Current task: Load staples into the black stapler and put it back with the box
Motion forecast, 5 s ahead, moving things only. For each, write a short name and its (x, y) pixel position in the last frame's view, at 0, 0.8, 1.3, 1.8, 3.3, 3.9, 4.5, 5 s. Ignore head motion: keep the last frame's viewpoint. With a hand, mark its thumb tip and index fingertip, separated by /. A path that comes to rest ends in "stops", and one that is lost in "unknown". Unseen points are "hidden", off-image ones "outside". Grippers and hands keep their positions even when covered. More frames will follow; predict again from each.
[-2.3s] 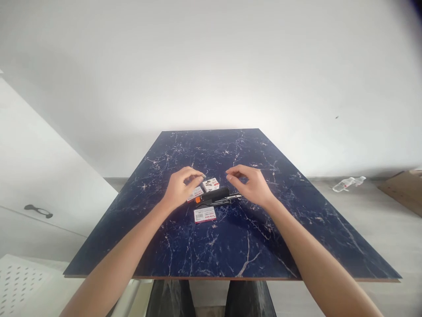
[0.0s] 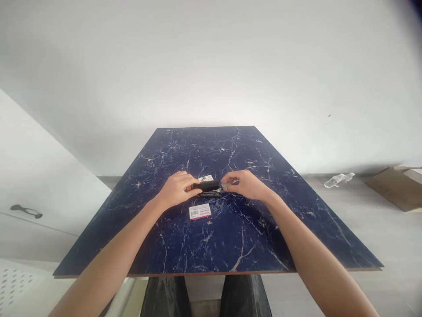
black stapler with orange button: (206, 188) (203, 187) (203, 187) (203, 187) (202, 188) (202, 188) (217, 189) (217, 188)
red and white staple box: (200, 211) (200, 211) (200, 211) (200, 211) (200, 211) (200, 211) (203, 210) (200, 200)
left hand: (201, 190)/(200, 185) (199, 195)/(200, 180) (197, 196)/(199, 184) (197, 196)/(199, 184) (198, 196)/(199, 184) (195, 197)/(199, 181) (215, 219)/(218, 195) (202, 194)/(202, 189)
right hand: (226, 187)/(222, 184) (230, 190)/(231, 187) (225, 190)/(224, 192) (224, 190)/(225, 194) (224, 192)/(224, 192) (227, 206)/(221, 197) (230, 185)/(228, 185) (230, 184)/(226, 183)

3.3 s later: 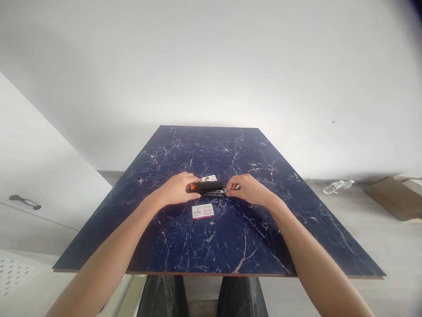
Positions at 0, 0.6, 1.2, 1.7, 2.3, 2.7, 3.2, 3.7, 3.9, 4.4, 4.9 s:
black stapler with orange button: (206, 188) (206, 188) (221, 189) stops
red and white staple box: (203, 211) (203, 211) (206, 210) (203, 200) (203, 202) (203, 202) (202, 205) (211, 205) stops
red and white staple box: hidden hidden (191, 182) (191, 182) (195, 180) (206, 193) (201, 199) (211, 197) stops
left hand: (201, 195)/(203, 184) (199, 196)/(202, 180) (219, 219)/(222, 195) (205, 194)/(206, 188) (194, 185)/(200, 176) (205, 192)/(205, 187) (198, 215)/(207, 185) (215, 216)/(209, 193) (213, 215)/(216, 183) (213, 199)/(215, 181) (207, 187)/(212, 180)
right hand: (228, 192)/(228, 192) (231, 207)/(225, 197) (234, 186)/(232, 185) (233, 185)/(230, 183) (231, 185)/(230, 186) (231, 186)/(228, 186) (231, 186)/(229, 187) (230, 187)/(229, 188) (230, 189)/(227, 190) stops

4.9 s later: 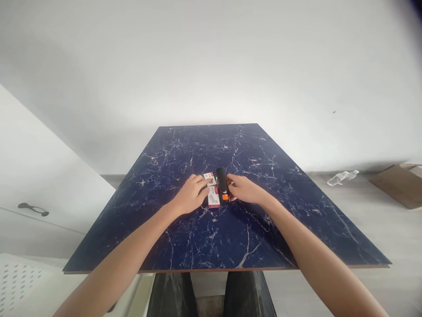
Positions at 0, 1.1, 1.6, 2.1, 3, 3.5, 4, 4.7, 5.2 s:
black stapler with orange button: (222, 186) (267, 159) (283, 160) (284, 161) (289, 163) stops
red and white staple box: (214, 204) (259, 173) (276, 171) (276, 172) stops
red and white staple box: (214, 195) (261, 168) (279, 166) stops
small white box with stapler picture: (210, 178) (258, 158) (275, 156) (274, 157) stops
left hand: (208, 186)/(213, 179) (264, 181)/(255, 151) (285, 179)/(270, 150) (210, 176)/(201, 189) (222, 195)/(223, 175) (226, 196)/(224, 166) (226, 178)/(209, 158) (215, 180)/(216, 174) (206, 183)/(198, 190)
right hand: (229, 186)/(225, 187) (266, 163)/(268, 168) (283, 159)/(282, 163) (267, 157)/(265, 159) (215, 205)/(215, 171) (210, 211)/(213, 165) (190, 199)/(208, 159) (204, 197)/(203, 171) (220, 178)/(218, 181)

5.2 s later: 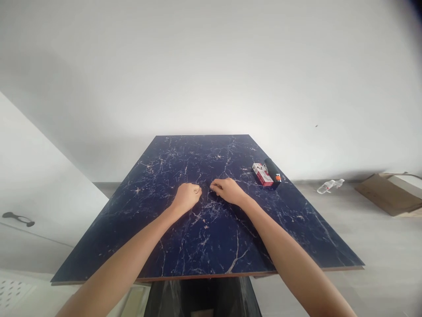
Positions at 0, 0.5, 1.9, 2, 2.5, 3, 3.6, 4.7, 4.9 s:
black stapler with orange button: (273, 172) (271, 167) (169, 178) (169, 178) (178, 177) (175, 172) (175, 173) (171, 170) (172, 171)
red and white staple box: (266, 177) (265, 176) hidden hidden (152, 187) (147, 188) stops
small white box with stapler picture: (259, 168) (258, 168) hidden hidden (162, 173) stops
left hand: (199, 190)/(191, 197) (174, 180)/(165, 184) (163, 171)/(168, 173) (164, 172)/(169, 173) (179, 187)/(178, 169) (173, 182)/(185, 174) (177, 180)/(185, 175) (173, 176)/(168, 163) (173, 177)/(169, 163)
right hand: (212, 185)/(211, 189) (268, 169)/(278, 167) (175, 162)/(176, 168) (175, 162)/(173, 168) (180, 167)/(179, 165) (187, 162)/(186, 163) (183, 165)/(184, 166) unknown

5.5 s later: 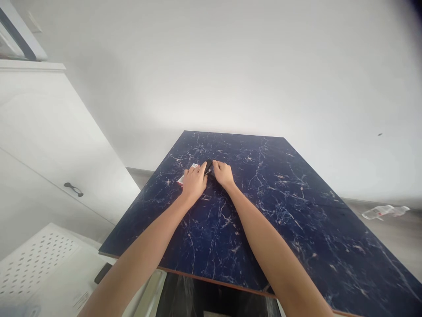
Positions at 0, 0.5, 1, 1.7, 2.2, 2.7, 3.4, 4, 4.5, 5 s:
black stapler with orange button: (207, 169) (201, 172) (201, 172) (198, 172) stops
red and white staple box: hidden (188, 184) (187, 183) (186, 179) hidden hidden hidden (181, 175) stops
left hand: (206, 175)/(206, 162) (190, 176)/(191, 169) (188, 171)/(187, 166) (190, 185)/(195, 173) (187, 178)/(193, 167) (184, 175)/(188, 161) (193, 171)/(184, 161) (244, 199)/(241, 190) stops
right hand: (214, 161)/(213, 170) (209, 172)/(209, 170) (209, 176)/(209, 177) (207, 177)/(206, 173) (201, 178)/(205, 175) (218, 172)/(214, 169) (242, 187)/(232, 183) (251, 196)/(246, 186) (248, 201)/(246, 190) (244, 202)/(242, 190)

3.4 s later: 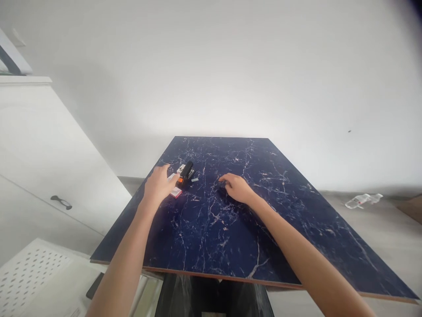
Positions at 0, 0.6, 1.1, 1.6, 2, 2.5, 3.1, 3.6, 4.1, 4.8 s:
black stapler with orange button: (186, 173) (186, 173) (186, 173) (186, 173) (186, 173) (186, 173) (188, 172) (186, 174) (217, 191) (215, 189)
red and white staple box: (175, 192) (175, 192) (175, 192) (175, 192) (175, 192) (175, 192) (175, 192) (180, 193) (201, 212) (199, 212)
small white box with stapler picture: (181, 169) (181, 169) (181, 169) (181, 169) (181, 169) (181, 169) (182, 168) (184, 167) (219, 182) (217, 181)
silver strip of staples: (194, 180) (194, 180) (194, 180) (194, 180) (194, 180) (194, 180) (194, 180) (194, 180) (222, 202) (222, 203)
left hand: (181, 175)/(173, 166) (230, 198)/(229, 189) (230, 198)/(229, 189) (229, 198)/(229, 189) (229, 198)/(228, 189) (229, 198)/(228, 189) (192, 167)/(193, 161) (187, 181)/(188, 171) (217, 199)/(219, 182) (211, 194)/(211, 181)
right hand: (229, 186)/(219, 183) (236, 194)/(232, 185) (234, 199)/(232, 189) (230, 200)/(229, 189) (230, 200)/(228, 190) (230, 200)/(228, 190) (231, 199)/(229, 191) (231, 197)/(228, 190) (231, 197)/(228, 188) (237, 191)/(234, 190)

